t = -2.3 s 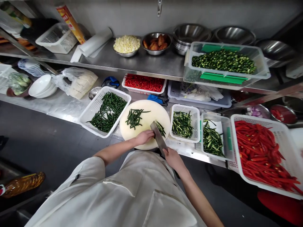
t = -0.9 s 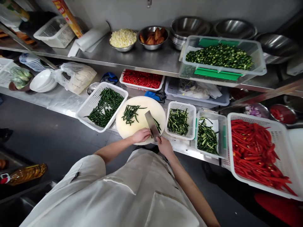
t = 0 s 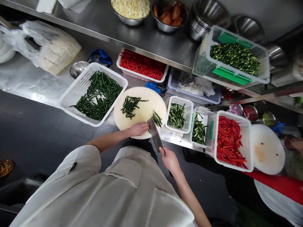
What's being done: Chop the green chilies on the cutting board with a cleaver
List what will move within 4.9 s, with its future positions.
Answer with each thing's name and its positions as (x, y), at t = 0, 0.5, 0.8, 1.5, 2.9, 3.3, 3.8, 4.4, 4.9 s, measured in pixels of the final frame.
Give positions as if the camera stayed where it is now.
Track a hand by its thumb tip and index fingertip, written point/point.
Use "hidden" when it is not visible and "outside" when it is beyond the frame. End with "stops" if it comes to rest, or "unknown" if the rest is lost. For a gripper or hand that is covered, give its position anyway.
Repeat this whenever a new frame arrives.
steel cleaver: (156, 135) (151, 122) (150, 133) (154, 136) (156, 128) (155, 129) (155, 130) (154, 134) (149, 122)
green chili: hidden hidden (131, 116) (147, 129) hidden hidden hidden hidden hidden
left hand: (147, 131)/(150, 131) (147, 130)/(149, 130) (131, 118)/(132, 116) (145, 131)/(148, 131) (149, 122)/(150, 123) (149, 122)/(150, 123) (140, 113)/(142, 111) (146, 129)/(148, 129) (146, 128)/(148, 128)
right hand: (160, 149)/(159, 154) (154, 134)/(153, 135) (156, 145)/(155, 149) (159, 147)/(159, 150) (158, 138)/(157, 143) (155, 140)/(154, 142) (156, 142)/(155, 147) (158, 146)/(157, 148) (153, 133)/(151, 135)

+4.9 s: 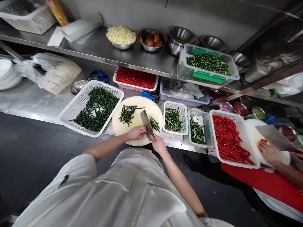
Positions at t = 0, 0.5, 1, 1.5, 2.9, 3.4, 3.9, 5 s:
steel cleaver: (148, 126) (155, 137) (151, 136) (150, 125) (146, 124) (153, 133) (154, 137) (150, 133)
green chili: hidden (146, 111) (146, 135) hidden hidden hidden hidden hidden
green chili: hidden hidden hidden hidden (128, 125) (128, 125) (128, 125) (146, 134)
left hand: (145, 133)/(147, 133) (140, 113)/(142, 113) (145, 135)/(148, 134) (145, 135)/(148, 135) (139, 132)/(141, 132) (141, 134)/(143, 133) (146, 135)/(148, 135) (145, 136)/(147, 135)
right hand: (152, 137)/(152, 140) (158, 148)/(157, 152) (158, 148)/(158, 151) (154, 137)/(152, 139) (151, 136)/(150, 139) (158, 145)/(157, 148) (162, 148)/(162, 152) (159, 144)/(159, 148)

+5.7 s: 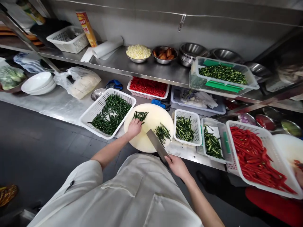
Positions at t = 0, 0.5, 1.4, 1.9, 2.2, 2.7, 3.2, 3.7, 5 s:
steel cleaver: (158, 146) (160, 142) (162, 143) (159, 143) (159, 133) (160, 142) (154, 132) (160, 142) (158, 139)
green chili: hidden hidden (148, 128) (155, 141) (154, 140) hidden hidden hidden hidden
green chili: hidden hidden hidden hidden hidden hidden hidden (145, 125) (153, 139)
left hand: (141, 125)/(142, 124) (153, 142)/(156, 142) (147, 128)/(148, 128) (152, 142)/(155, 142) (150, 129)/(150, 128) (150, 137)/(152, 136) (152, 142)/(155, 143) (144, 126)/(146, 126) (151, 139)/(153, 138)
right hand: (166, 155)/(166, 160) (169, 154)/(169, 158) (167, 155)/(167, 160) (164, 154)/(164, 157) (162, 145)/(161, 149) (166, 155)/(166, 159) (160, 144)/(159, 147) (167, 154)/(166, 158) (164, 152)/(164, 156)

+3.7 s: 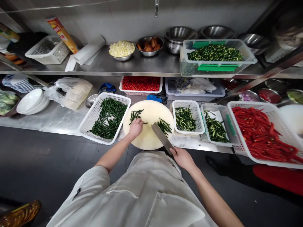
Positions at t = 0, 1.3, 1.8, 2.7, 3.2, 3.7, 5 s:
steel cleaver: (162, 137) (160, 135) (152, 127) (160, 136) (161, 140) (155, 130) (160, 141)
green chili: (144, 123) (155, 136) (156, 139) hidden hidden hidden hidden
green chili: hidden hidden hidden (148, 133) (155, 139) (154, 139) hidden
left hand: (143, 125)/(146, 124) (152, 136)/(154, 135) (154, 138)/(156, 138) (147, 133)/(149, 132) (152, 138)/(155, 137) (147, 128)/(148, 127) (142, 125)/(143, 124)
right hand: (170, 149)/(171, 153) (167, 147)/(168, 152) (160, 138)/(160, 141) (168, 148)/(168, 150) (171, 152)/(172, 156) (161, 142)/(162, 145) (169, 151)/(169, 155)

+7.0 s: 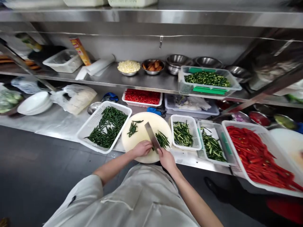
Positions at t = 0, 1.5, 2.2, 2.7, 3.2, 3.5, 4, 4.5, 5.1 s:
steel cleaver: (152, 137) (159, 151) (158, 153) (157, 150) (152, 143) (154, 140) (155, 145) (151, 141) (156, 151)
green chili: hidden hidden (137, 135) (154, 152) (154, 153) (152, 150) hidden hidden hidden
left hand: (150, 146)/(152, 146) (151, 149)/(154, 149) (136, 136)/(137, 134) (152, 154)/(155, 153) (152, 154)/(154, 153) (141, 129)/(143, 128) (147, 144)/(149, 142) (151, 151)/(152, 151) (137, 135)/(138, 134)
right hand: (159, 150)/(159, 153) (166, 162)/(167, 167) (166, 163)/(167, 169) (165, 162)/(167, 166) (160, 155)/(161, 158) (159, 153)/(159, 157) (162, 157)/(162, 162) (157, 152)/(158, 155) (164, 164)/(164, 168)

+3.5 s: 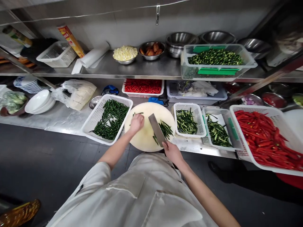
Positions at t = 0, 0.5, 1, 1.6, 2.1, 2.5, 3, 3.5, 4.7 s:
steel cleaver: (157, 131) (159, 136) (155, 131) (160, 141) (160, 139) (160, 141) (154, 126) (160, 139) (159, 141)
green chili: hidden hidden hidden hidden (144, 124) (158, 141) (156, 140) hidden hidden
green chili: hidden hidden hidden hidden hidden hidden hidden (137, 125) (143, 132)
left hand: (144, 120)/(145, 119) (150, 134)/(153, 133) (154, 142)/(156, 142) (140, 127)/(141, 125) (142, 127)/(143, 124) (155, 142)/(158, 141) (152, 139)/(155, 139) (144, 133)/(147, 132) (142, 133)/(145, 132)
right hand: (163, 143)/(163, 147) (166, 147)/(166, 151) (161, 142)/(162, 145) (168, 153)/(169, 157) (168, 151)/(168, 153) (168, 152)/(168, 154) (160, 138)/(160, 141) (168, 149)/(169, 153) (167, 151)/(167, 155)

